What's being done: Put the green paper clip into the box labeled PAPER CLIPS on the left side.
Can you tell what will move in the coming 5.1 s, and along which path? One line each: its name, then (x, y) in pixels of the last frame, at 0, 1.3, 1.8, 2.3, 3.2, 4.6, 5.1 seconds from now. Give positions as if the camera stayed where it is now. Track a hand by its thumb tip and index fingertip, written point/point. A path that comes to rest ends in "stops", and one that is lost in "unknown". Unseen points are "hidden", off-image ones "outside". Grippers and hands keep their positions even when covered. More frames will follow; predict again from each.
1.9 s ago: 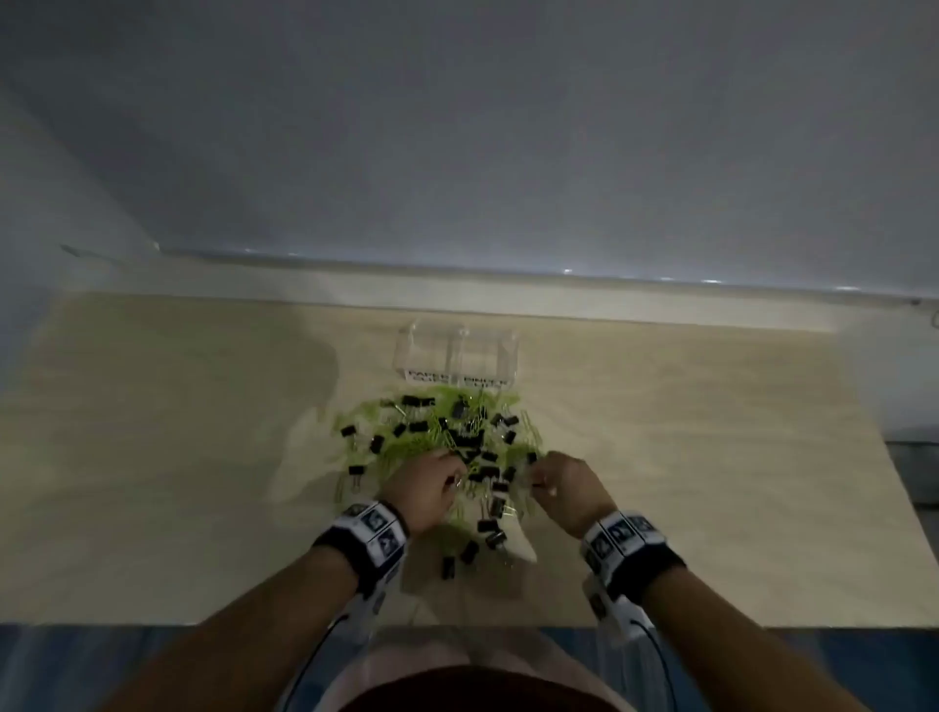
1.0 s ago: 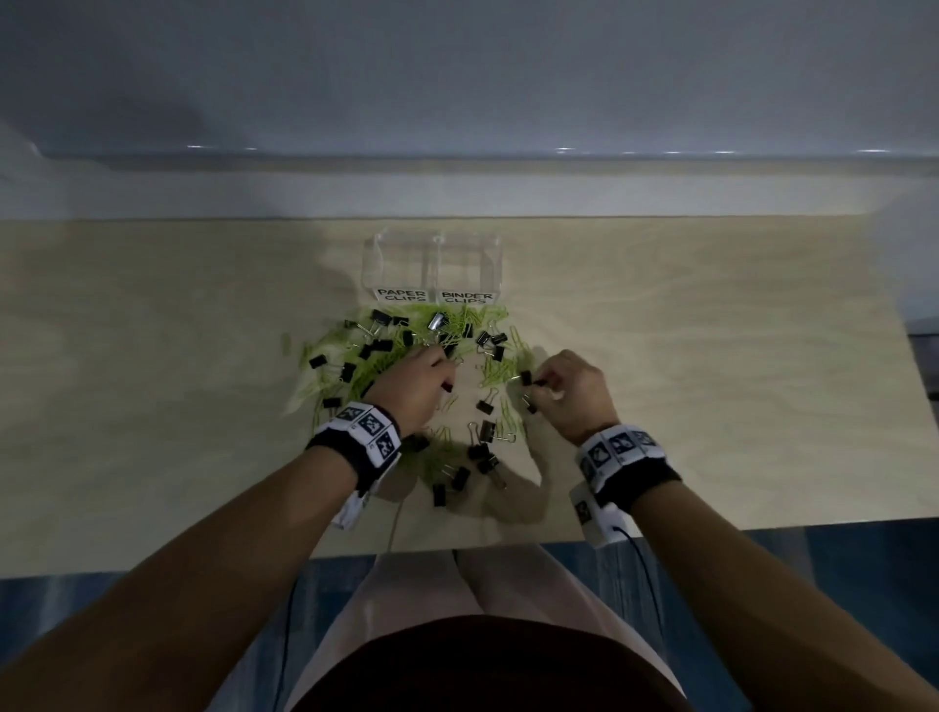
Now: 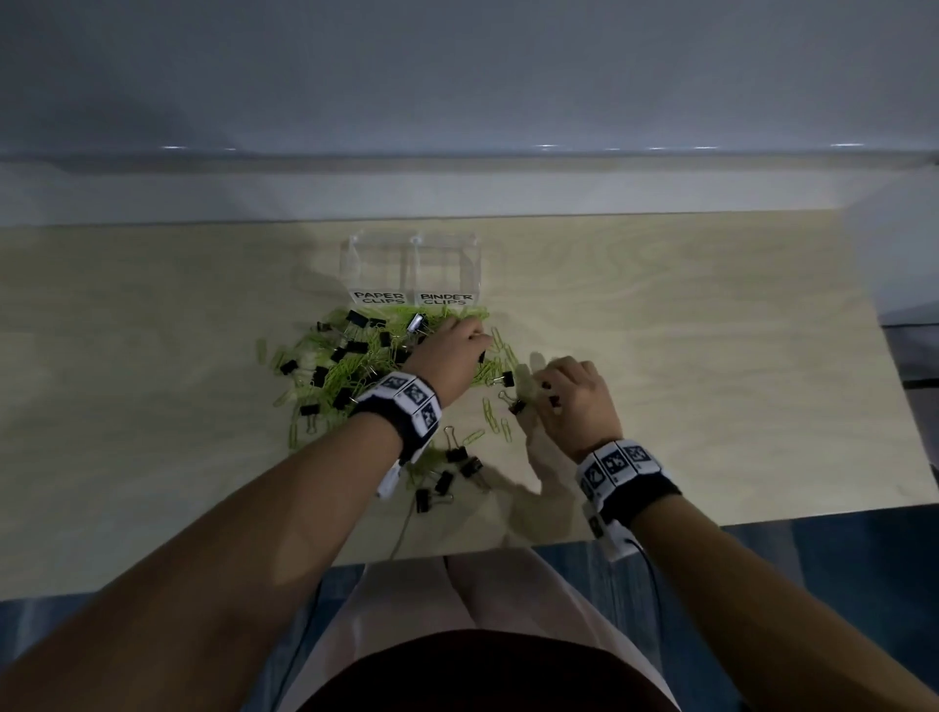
bunch of green paper clips: hidden (496, 377) (500, 345) (413, 263) (387, 275) stops
left hand: (464, 359)/(489, 339) (484, 379)/(482, 366) (444, 342)/(442, 336) (379, 266)/(371, 254) (473, 362)/(474, 353) (471, 414)/(475, 379) (458, 401)/(465, 391)
right hand: (541, 398)/(542, 387) (511, 380)/(503, 372) (503, 348)/(502, 344) (410, 270)/(407, 258) (540, 428)/(538, 432) (499, 434)/(483, 405) (513, 423)/(513, 391)

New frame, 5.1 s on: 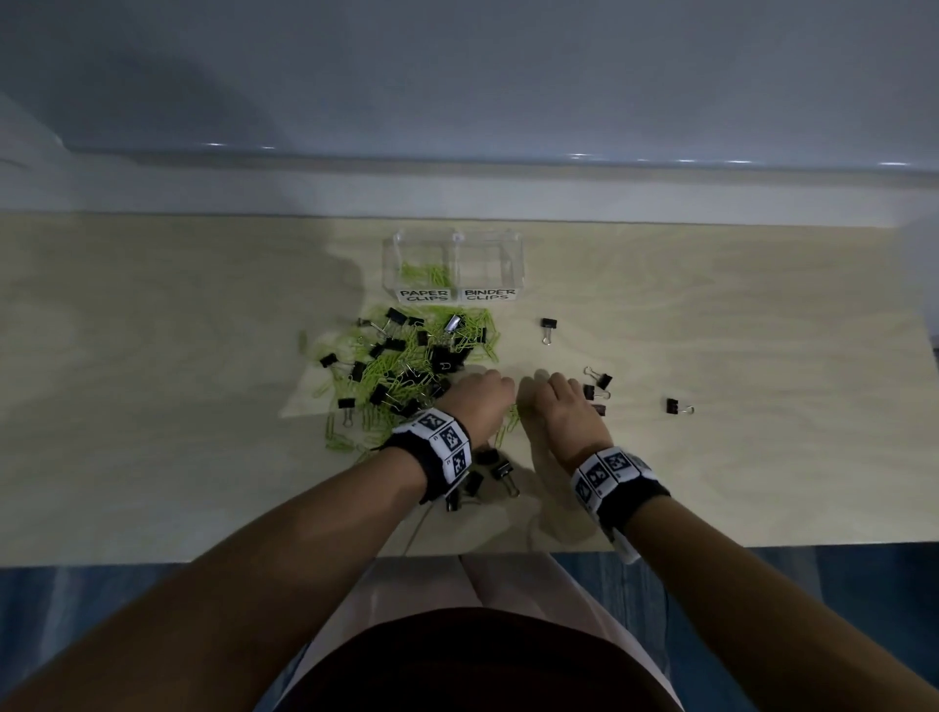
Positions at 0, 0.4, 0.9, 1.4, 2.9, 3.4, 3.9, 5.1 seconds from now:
bunch of green paper clips: hidden hidden hidden hidden hidden (473, 350) (426, 306) hidden
left hand: (490, 403)/(498, 394) (453, 324)/(452, 316) (442, 297)/(454, 287) (444, 339)/(455, 314) (463, 340)/(488, 308) (468, 352)/(470, 335) (425, 313)/(426, 308) (487, 377)/(475, 347)
right hand: (543, 428)/(544, 396) (509, 314)/(496, 317) (499, 310)/(483, 312) (490, 346)/(489, 335) (531, 358)/(533, 340) (501, 365)/(495, 363) (518, 377)/(504, 366) (525, 376)/(522, 376)

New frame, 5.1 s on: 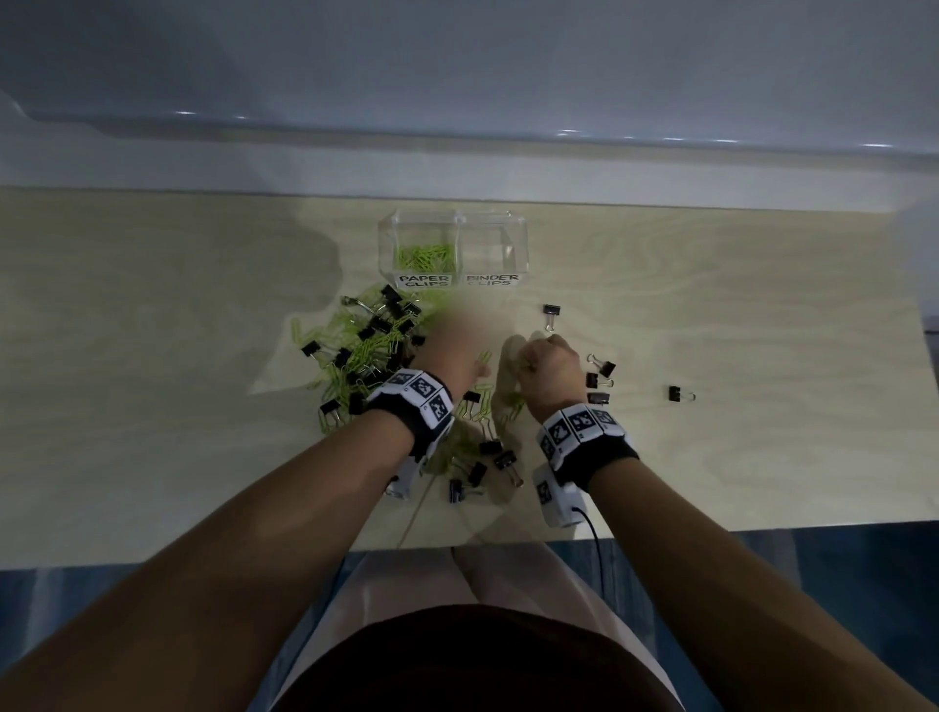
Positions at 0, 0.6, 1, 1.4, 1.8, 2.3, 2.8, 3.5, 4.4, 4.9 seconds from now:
left hand: (490, 365)/(478, 335) (468, 331)/(466, 332) (412, 252)/(406, 236) (427, 379)/(454, 361) (436, 375)/(450, 365) (482, 347)/(492, 326) (458, 354)/(468, 348) (527, 405)/(531, 402) (459, 380)/(475, 345) (476, 413)/(474, 383)
right hand: (530, 365)/(526, 365) (525, 367)/(513, 353) (454, 238)/(439, 228) (485, 410)/(458, 395) (496, 412)/(490, 402) (581, 400)/(588, 389) (536, 462)/(539, 448) (531, 458)/(527, 443) (509, 406)/(507, 388) (500, 421)/(486, 395)

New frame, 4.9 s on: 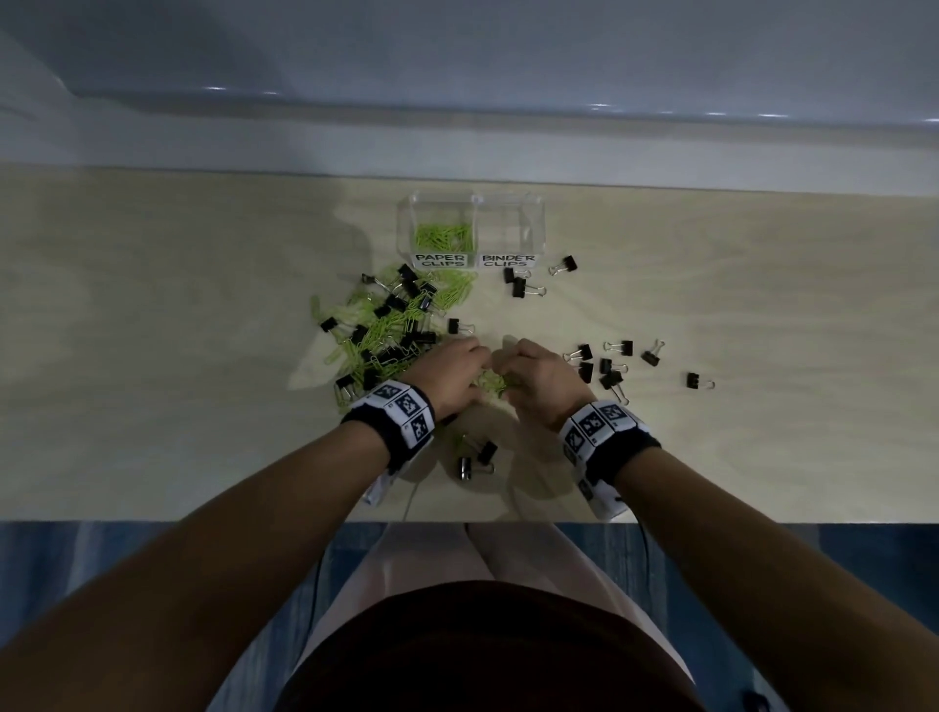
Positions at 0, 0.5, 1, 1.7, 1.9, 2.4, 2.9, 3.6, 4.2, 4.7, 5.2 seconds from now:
black binder clip: (465, 468) (465, 468) (465, 468) (465, 468) (465, 468) (465, 468) (465, 468) (465, 468) (465, 468) (465, 468) (501, 447)
black binder clip: (486, 452) (486, 452) (486, 452) (486, 447) (508, 434) hidden hidden hidden hidden hidden hidden
bunch of green paper clips: (491, 382) (496, 371) (447, 233) hidden hidden hidden hidden hidden hidden hidden hidden
left hand: (488, 392)/(487, 363) (475, 375)/(469, 370) (430, 211)/(431, 213) (445, 412)/(462, 407) (456, 397)/(465, 390) (431, 425)/(432, 413) (419, 437)/(413, 435) (419, 412)/(415, 397) (359, 370)/(360, 359) (438, 394)/(434, 379) (355, 353)/(358, 354)
right hand: (512, 401)/(499, 375) (520, 375)/(516, 377) (463, 205)/(459, 209) (486, 466)/(484, 450) (500, 445)/(502, 438) (500, 423)/(501, 421) (445, 394)/(442, 375) (574, 355)/(576, 336) (472, 367)/(465, 358) (506, 415)/(511, 407) (497, 447)/(497, 447)

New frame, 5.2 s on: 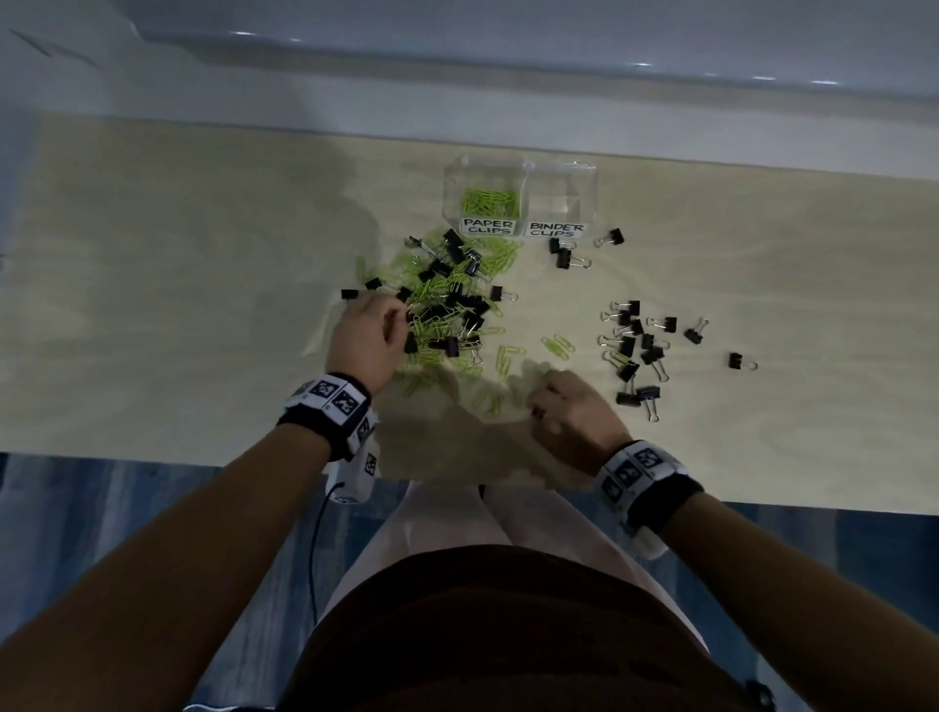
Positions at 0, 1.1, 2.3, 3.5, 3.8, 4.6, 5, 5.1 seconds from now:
bunch of green paper clips: hidden hidden (420, 366) (472, 210) (495, 199) hidden hidden hidden
left hand: (401, 313)/(403, 314) (378, 329)/(373, 310) (424, 392)/(406, 346) (479, 215)/(480, 213) (484, 181)/(483, 171) (553, 358)/(573, 330) (466, 357)/(474, 331) (461, 383)/(456, 333)
right hand: (535, 414)/(534, 414) (486, 349)/(482, 331) (548, 397)/(554, 344) (532, 265)/(530, 259) (517, 190)/(517, 172) (636, 359)/(635, 361) (578, 349)/(573, 349) (548, 351)/(538, 348)

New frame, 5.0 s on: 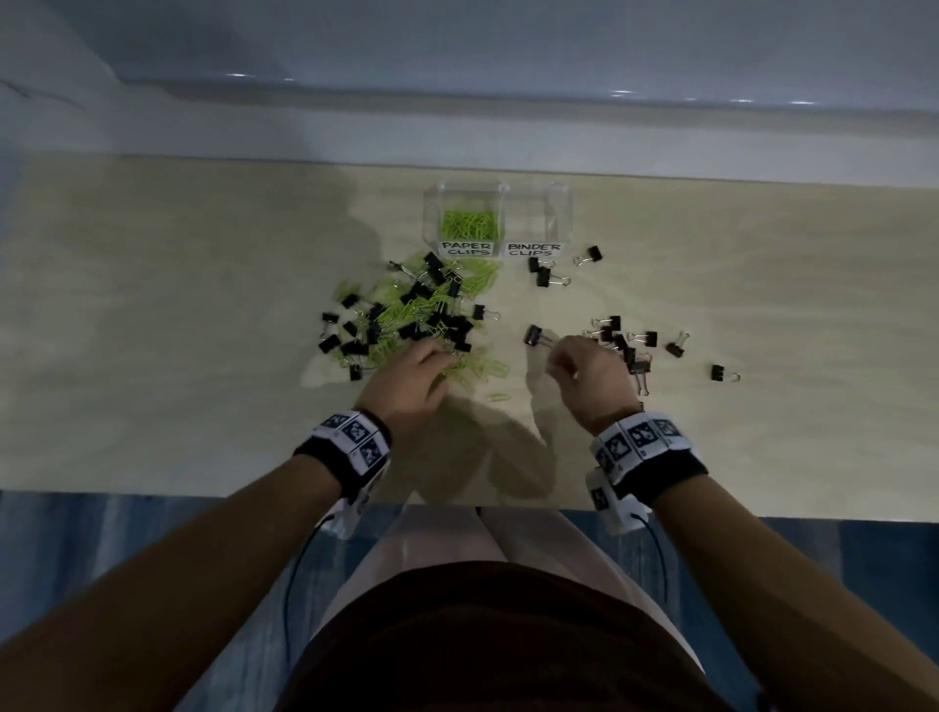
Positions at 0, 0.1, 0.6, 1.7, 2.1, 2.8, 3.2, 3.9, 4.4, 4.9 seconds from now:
bunch of green paper clips: hidden (459, 370) (455, 373) (466, 216) hidden hidden hidden hidden hidden hidden
left hand: (449, 379)/(456, 352) (444, 405)/(438, 355) (439, 371)/(441, 356) (470, 208)/(466, 201) (435, 338)/(459, 312) (414, 327)/(412, 329) (359, 291)/(363, 309) (408, 330)/(412, 342) (420, 344)/(415, 357) (414, 341)/(416, 357)
right hand: (559, 367)/(554, 368) (529, 370)/(520, 367) (468, 388)/(471, 364) (500, 250)/(487, 250) (475, 356)/(461, 340) (555, 334)/(551, 328) (536, 369)/(509, 353) (436, 322)/(436, 338) (444, 355)/(441, 353) (463, 354)/(451, 349)

